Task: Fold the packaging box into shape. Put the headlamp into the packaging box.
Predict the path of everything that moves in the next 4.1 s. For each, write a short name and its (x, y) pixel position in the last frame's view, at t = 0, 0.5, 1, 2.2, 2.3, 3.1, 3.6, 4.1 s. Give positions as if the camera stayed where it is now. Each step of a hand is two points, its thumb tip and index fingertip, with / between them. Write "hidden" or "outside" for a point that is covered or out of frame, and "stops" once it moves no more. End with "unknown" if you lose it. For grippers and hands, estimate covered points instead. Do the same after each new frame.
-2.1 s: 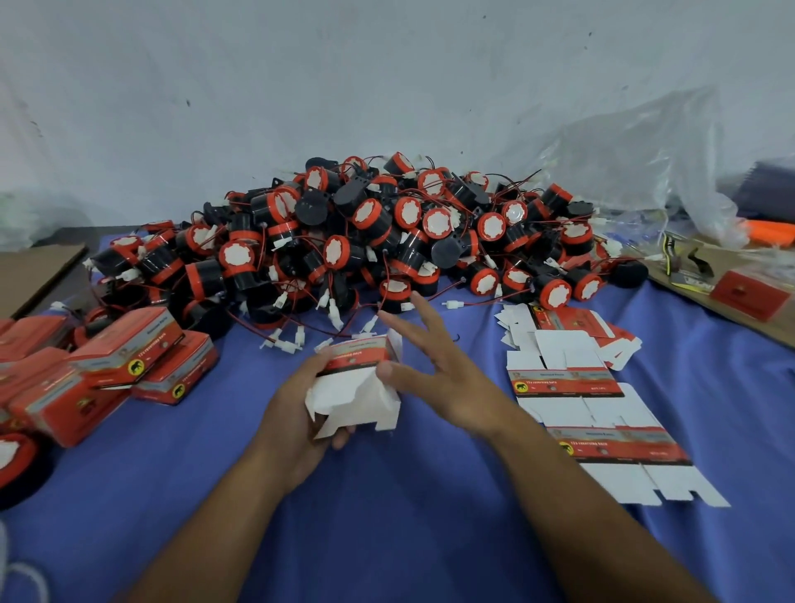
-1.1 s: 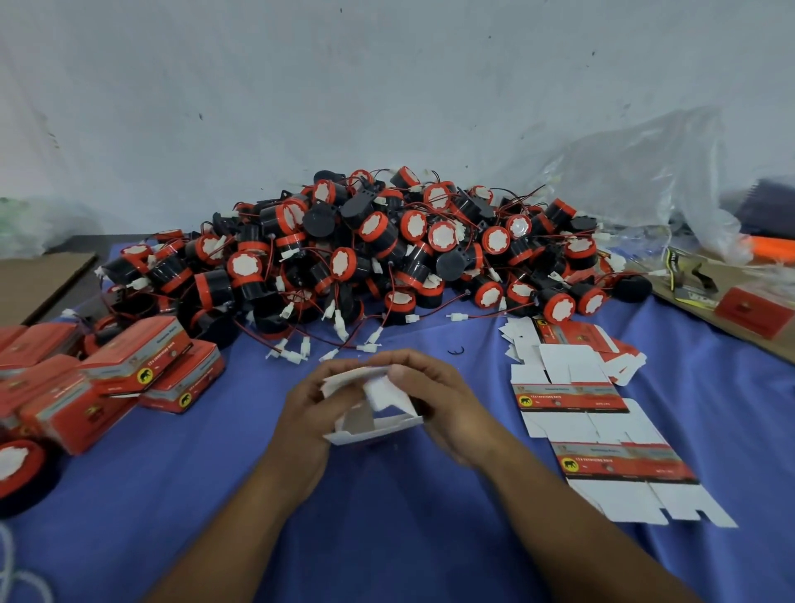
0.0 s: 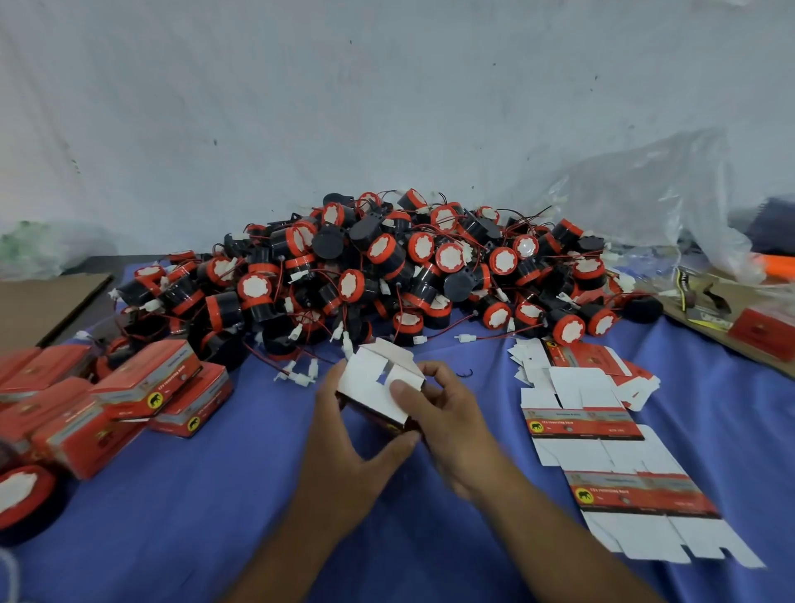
red and white packaging box: (380, 388) (383, 393) (384, 400) (383, 405) (381, 407) (395, 393) (396, 406) (380, 399)
left hand: (412, 431)/(355, 357) (398, 428)/(355, 352) (397, 431)/(361, 357) (397, 432)/(365, 365) (397, 433)/(362, 365) (377, 448)/(370, 412) (386, 437)/(360, 422) (383, 431)/(352, 402)
right hand: (392, 386)/(394, 376) (404, 374)/(390, 388) (383, 398)/(392, 384) (388, 395)/(391, 342) (390, 393)/(393, 343) (405, 427)/(418, 394) (422, 366)/(436, 404) (400, 291)/(421, 289)

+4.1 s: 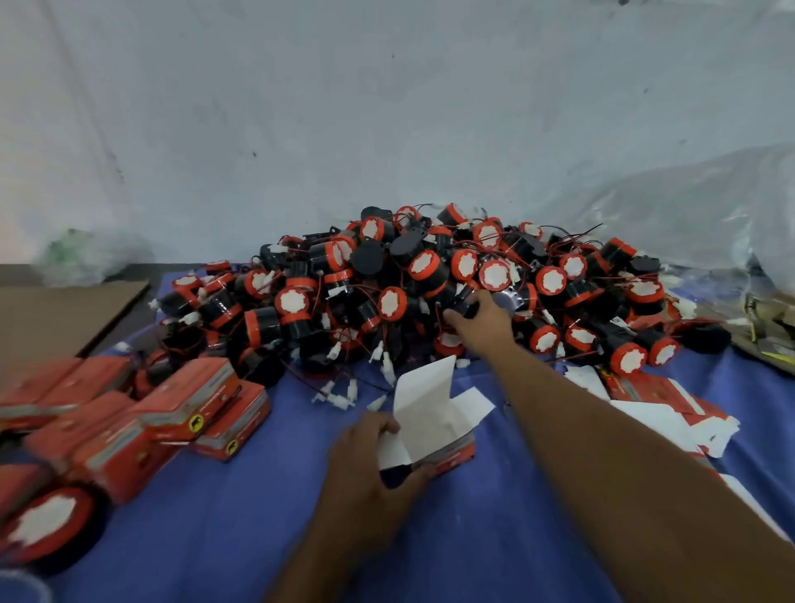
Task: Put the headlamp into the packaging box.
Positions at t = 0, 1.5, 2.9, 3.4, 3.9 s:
red and white packaging box: (431, 433) (457, 469) (443, 471) (437, 476) (440, 494)
black and red headlamp: (465, 302) (584, 345) (453, 434) (453, 466) hidden
left hand: (435, 470)/(401, 434) (437, 493)/(422, 456) (417, 445)/(429, 465) (410, 448)/(421, 446) (421, 482)/(427, 490)
right hand: (444, 311)/(465, 309) (602, 335)/(569, 332) (450, 459)/(451, 431) (438, 419)/(452, 404) (430, 419)/(439, 397)

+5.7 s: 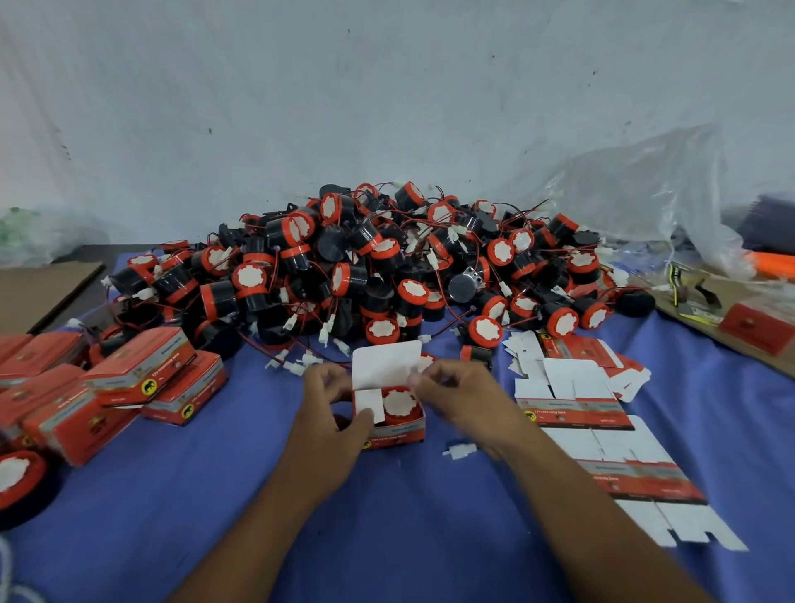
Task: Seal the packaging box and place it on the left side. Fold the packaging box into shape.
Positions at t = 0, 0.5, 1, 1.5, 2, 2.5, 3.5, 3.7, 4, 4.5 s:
red and white packaging box: (389, 410) (386, 411) (381, 422) (381, 420) (376, 424) (366, 423) (224, 374) (223, 377) (229, 372) (214, 393)
red and white packaging box: (575, 412) (575, 412) (575, 412) (575, 412) (575, 412) (575, 412) (568, 412) (577, 417) (578, 410) (411, 405)
left hand: (367, 406)/(352, 369) (376, 424)/(373, 382) (360, 405)/(374, 382) (371, 417)/(372, 369) (358, 406)/(369, 378) (353, 415)/(360, 388) (226, 412)/(210, 385) (220, 422)/(198, 397) (273, 395)/(253, 365) (384, 396)/(396, 374)
right hand: (409, 379)/(415, 391) (393, 418)/(383, 376) (394, 393)/(378, 381) (397, 389)/(380, 382) (385, 406)/(369, 383) (375, 408)/(367, 386) (567, 369)/(610, 361) (565, 387)/(615, 386) (589, 369)/(606, 375) (447, 342)/(451, 323)

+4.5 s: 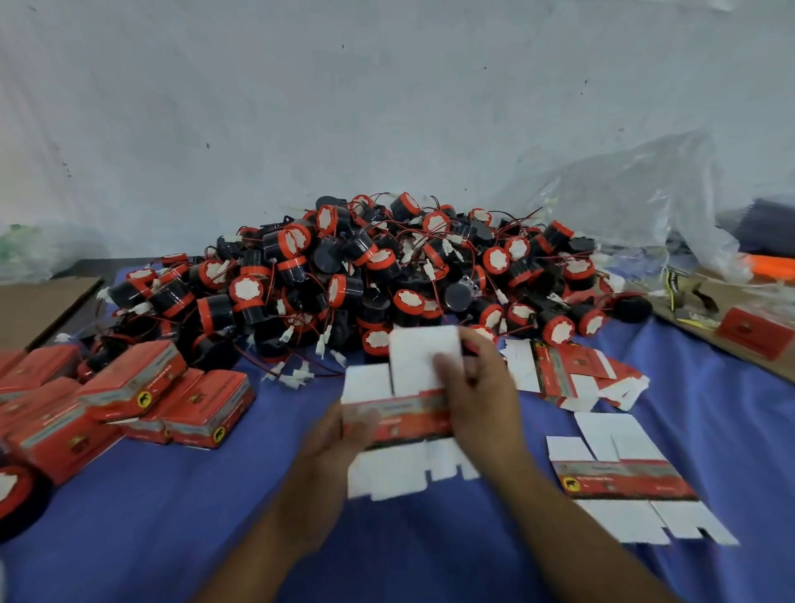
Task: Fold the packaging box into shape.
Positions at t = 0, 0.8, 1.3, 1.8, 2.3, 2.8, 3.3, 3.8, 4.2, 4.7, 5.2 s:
red and white packaging box: (404, 418) (363, 417) (371, 399) (388, 405) (354, 434) (408, 421) (366, 424) (381, 392) (369, 390) (370, 407) (370, 405)
left hand: (378, 408)/(390, 386) (326, 384)/(356, 381) (359, 414)/(340, 356) (398, 478)/(340, 352) (357, 420)/(351, 372) (422, 476)/(409, 384) (353, 419)/(366, 385) (355, 404)/(343, 365) (369, 411)/(354, 365) (397, 440)/(369, 376) (402, 444)/(356, 351)
right hand: (441, 352)/(446, 334) (345, 462)/(377, 418) (366, 416)/(390, 357) (404, 380)/(402, 340) (376, 435)/(372, 384) (411, 392)/(400, 389) (388, 394)/(365, 387) (403, 376)/(392, 372) (393, 380)/(387, 379) (381, 392)/(396, 403) (385, 404)/(371, 367)

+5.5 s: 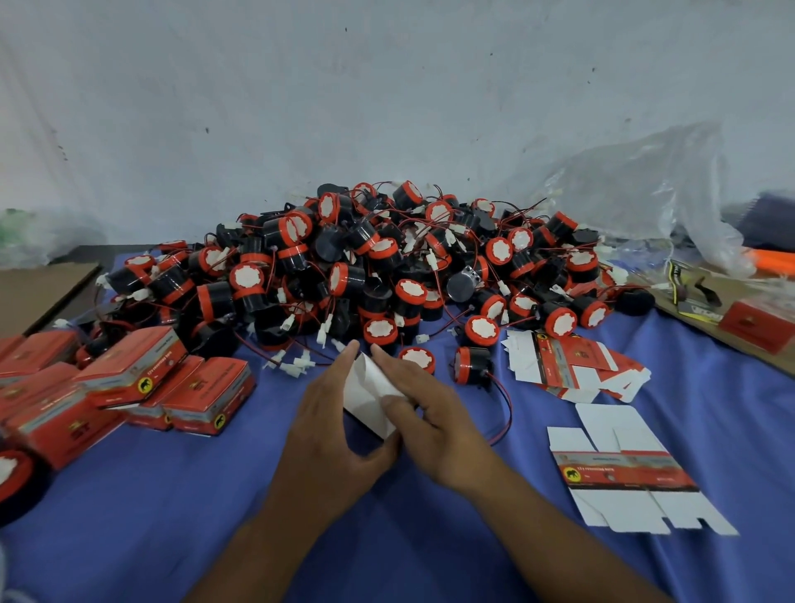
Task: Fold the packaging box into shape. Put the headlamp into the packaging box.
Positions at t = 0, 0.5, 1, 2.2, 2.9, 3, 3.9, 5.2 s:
red and white packaging box: (373, 397) (383, 414) (373, 410) (379, 407) (376, 415) (375, 420) (383, 411) (388, 414)
black and red headlamp: (472, 366) (472, 366) (472, 366) (475, 371) (399, 383) (400, 389) hidden hidden
left hand: (403, 431)/(357, 344) (366, 421)/(364, 367) (384, 469)/(371, 396) (367, 430)/(350, 390) (375, 439)/(371, 394) (380, 443)/(387, 403) (363, 410)/(370, 407) (366, 398)/(376, 395)
right hand: (387, 389)/(376, 346) (377, 433)/(374, 364) (384, 443)/(390, 393) (464, 390)/(472, 355) (379, 400)/(409, 383) (374, 405)/(408, 394) (369, 396)/(393, 421) (386, 383)/(382, 386)

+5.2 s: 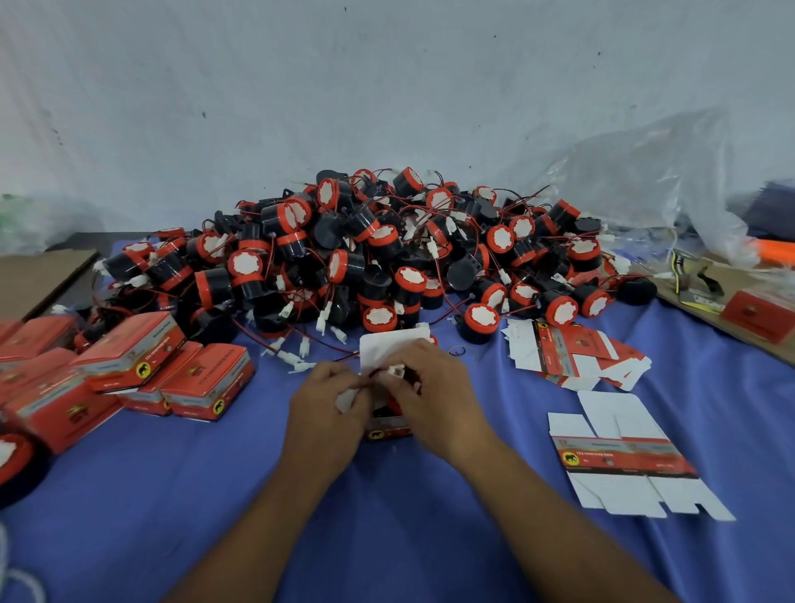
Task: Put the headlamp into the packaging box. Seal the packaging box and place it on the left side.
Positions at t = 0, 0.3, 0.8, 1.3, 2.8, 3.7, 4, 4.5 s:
left hand: (366, 384)/(376, 382) (378, 390)/(388, 376) (376, 388)/(392, 376) (379, 403)/(386, 375) (377, 391)/(372, 341) (375, 390)/(383, 359) (361, 401)/(375, 368) (377, 406)/(374, 362)
right hand: (385, 370)/(381, 373) (374, 383)/(371, 398) (376, 380)/(380, 382) (380, 384)/(377, 389) (401, 382)/(398, 350) (401, 380)/(386, 362) (396, 383)/(382, 361) (388, 391)/(376, 366)

